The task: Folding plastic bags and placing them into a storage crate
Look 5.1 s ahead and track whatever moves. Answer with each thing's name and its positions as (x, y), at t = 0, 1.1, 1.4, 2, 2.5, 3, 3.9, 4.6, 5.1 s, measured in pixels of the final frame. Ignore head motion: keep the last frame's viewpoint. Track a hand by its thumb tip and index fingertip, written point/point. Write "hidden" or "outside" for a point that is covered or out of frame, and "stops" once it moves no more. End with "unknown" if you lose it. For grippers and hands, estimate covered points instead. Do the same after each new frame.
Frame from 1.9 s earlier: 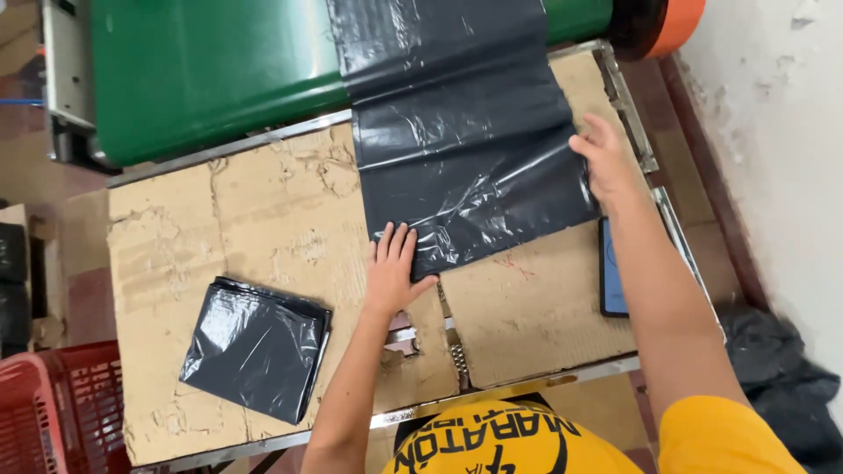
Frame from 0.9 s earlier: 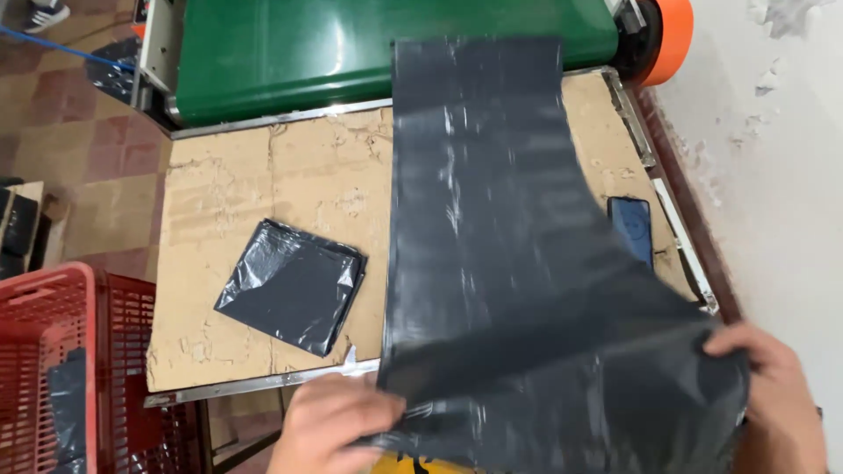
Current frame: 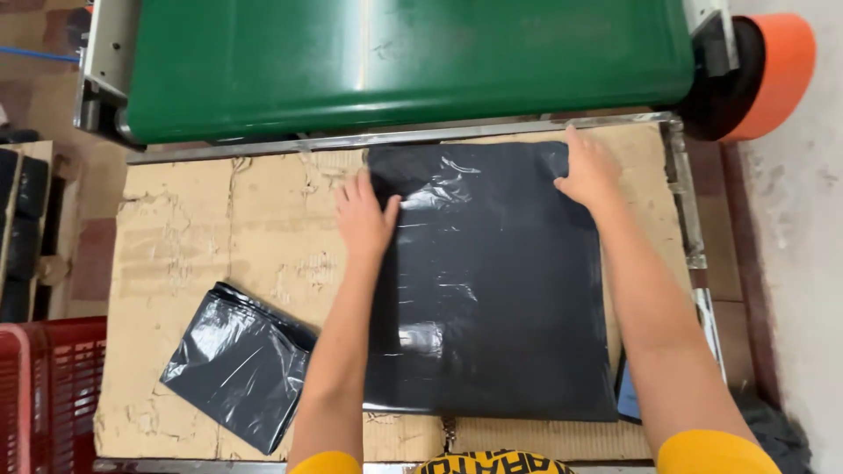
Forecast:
black plastic bag: (487, 279) (471, 356) (504, 396) (531, 391) (538, 398) (437, 446) (227, 376) outside outside
stack of folded black bags: (240, 365) (240, 365) (240, 365) (240, 365) (240, 365) (240, 365) (245, 373) outside hidden
left hand: (398, 200)/(363, 172) (402, 416)/(395, 411) (482, 412)/(473, 415) (483, 340)/(461, 339) (502, 345)/(491, 324) (366, 443)/(362, 435) (187, 341)/(168, 329) outside outside
right hand: (556, 183)/(571, 128) (467, 435)/(439, 394) (476, 460)/(479, 436) (646, 397)/(652, 380) (631, 403)/(633, 393) outside/(495, 458) (268, 378)/(291, 368) outside outside

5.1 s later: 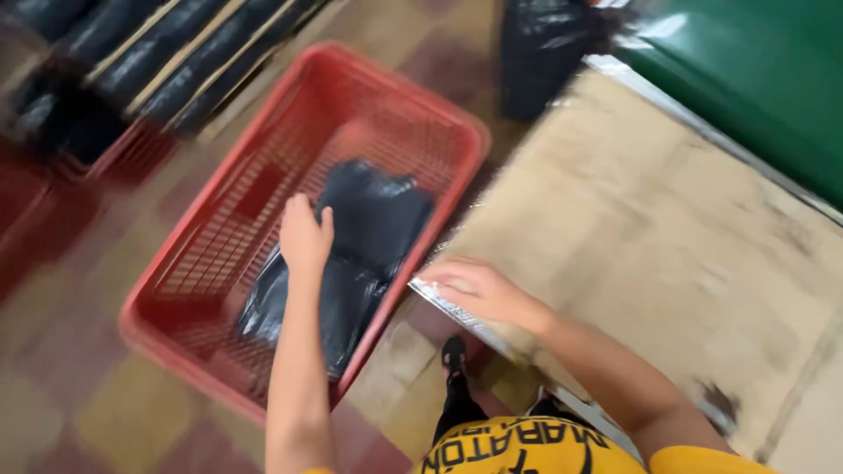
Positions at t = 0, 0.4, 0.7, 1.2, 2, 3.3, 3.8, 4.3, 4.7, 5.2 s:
black plastic bag: hidden hidden outside outside (787, 381) (649, 291) (617, 292) (563, 327) (551, 297) (493, 240)
left hand: (327, 210)/(308, 203) (711, 199)/(704, 204) (731, 161)/(724, 168) (761, 123)/(732, 138) (557, 409)/(547, 375) (609, 149)/(647, 195) (549, 293)/(551, 258) (570, 337)/(568, 356) (536, 277)/(517, 274) (820, 345)/(779, 300)
right hand: (434, 288)/(416, 274) outside outside outside outside (778, 289)/(790, 292) (638, 387)/(661, 351) (536, 393)/(541, 383) (628, 389)/(607, 380) outside

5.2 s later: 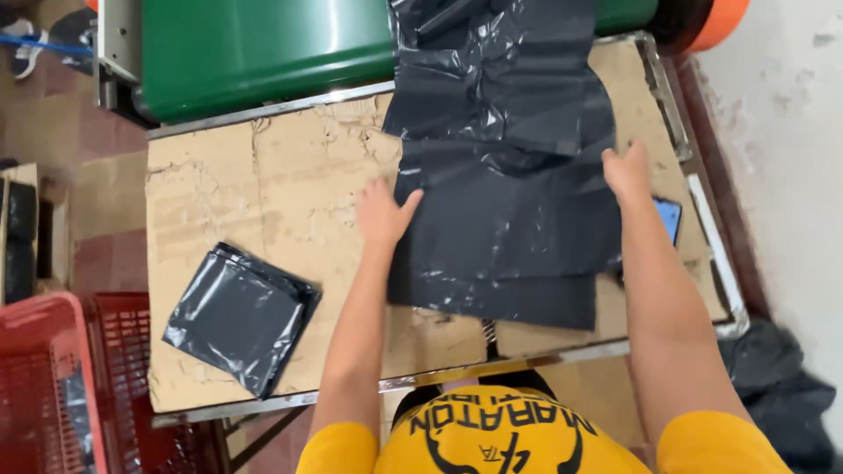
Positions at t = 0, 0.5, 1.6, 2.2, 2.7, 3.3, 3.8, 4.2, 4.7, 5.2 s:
long black plastic bags: (503, 211) (494, 219) (486, 212) (478, 179) (483, 146) (494, 131) (497, 135) (493, 247) stops
crumpled black plastic bag: (494, 26) (494, 26) (494, 26) (494, 26) (494, 26) outside outside (493, 50) (493, 91) (501, 91)
left hand: (420, 192)/(384, 184) (419, 188)/(390, 174) (510, 333)/(508, 331) (495, 222)/(490, 205) (531, 111)/(507, 77) (510, 14)/outside outside (368, 80)/(375, 75) (407, 115)/(395, 112) (532, 74)/(556, 45)
right hand: (604, 150)/(631, 140) (578, 195)/(581, 179) (601, 321)/(616, 302) (534, 50)/(541, 33) outside outside unknown

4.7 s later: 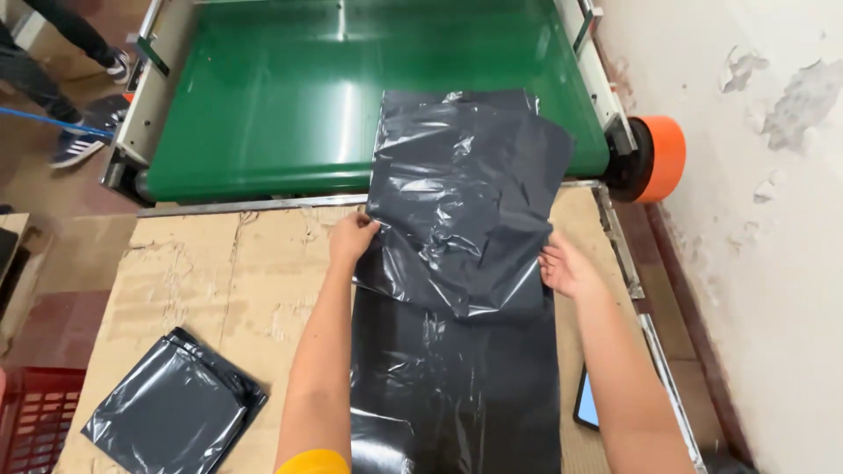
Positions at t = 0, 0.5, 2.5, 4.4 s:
crumpled black plastic bag: (464, 211) (462, 218) (428, 274) (495, 221)
left hand: (379, 224)/(370, 218) (477, 217)/(497, 197) (448, 382)/(442, 387) (177, 75)/(147, 59)
right hand: (553, 231)/(542, 246) (480, 278)/(495, 275) (490, 174)/(507, 186) (368, 292)/(370, 283)

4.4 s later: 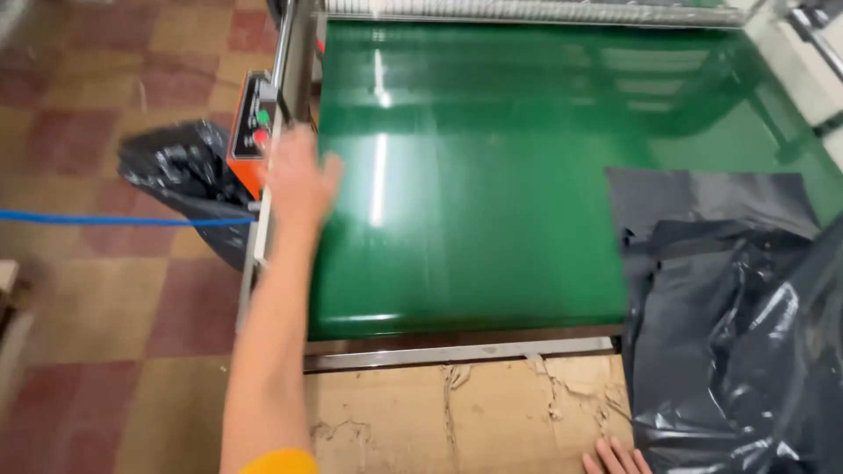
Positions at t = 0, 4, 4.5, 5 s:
crumpled black plastic bag: hidden (695, 147) (648, 167) (648, 167)
left hand: (340, 164)/(305, 143) (720, 229)/(707, 221) (743, 209)/(713, 224) outside

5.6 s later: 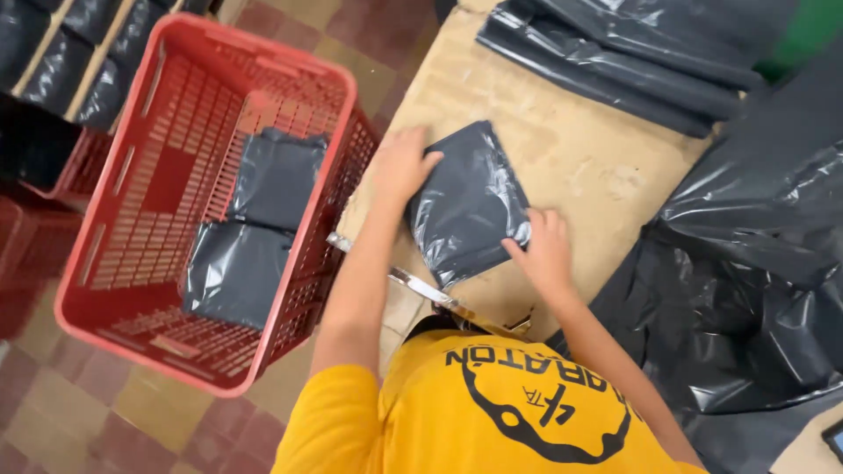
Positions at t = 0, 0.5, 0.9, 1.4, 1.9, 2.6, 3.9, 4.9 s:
black plastic bag: (468, 204) (467, 181) (220, 239) (220, 257) stops
black plastic bag: (632, 53) (632, 53) (632, 53) (632, 53) outside (644, 14) (491, 355) (524, 165)
left hand: (438, 155)/(427, 133) (350, 210)/(340, 195) (49, 270)/(56, 271) (275, 208)/(277, 196) (532, 196)/(534, 192) (545, 201)/(549, 202) (251, 459)/(293, 402) (506, 75)/(499, 37)
right hand: (503, 243)/(527, 211) (497, 212)/(516, 216) (213, 276)/(216, 241) (525, 176)/(539, 160) (673, 128)/(680, 129) (584, 166)/(605, 175) outside (653, 75)/(683, 82)

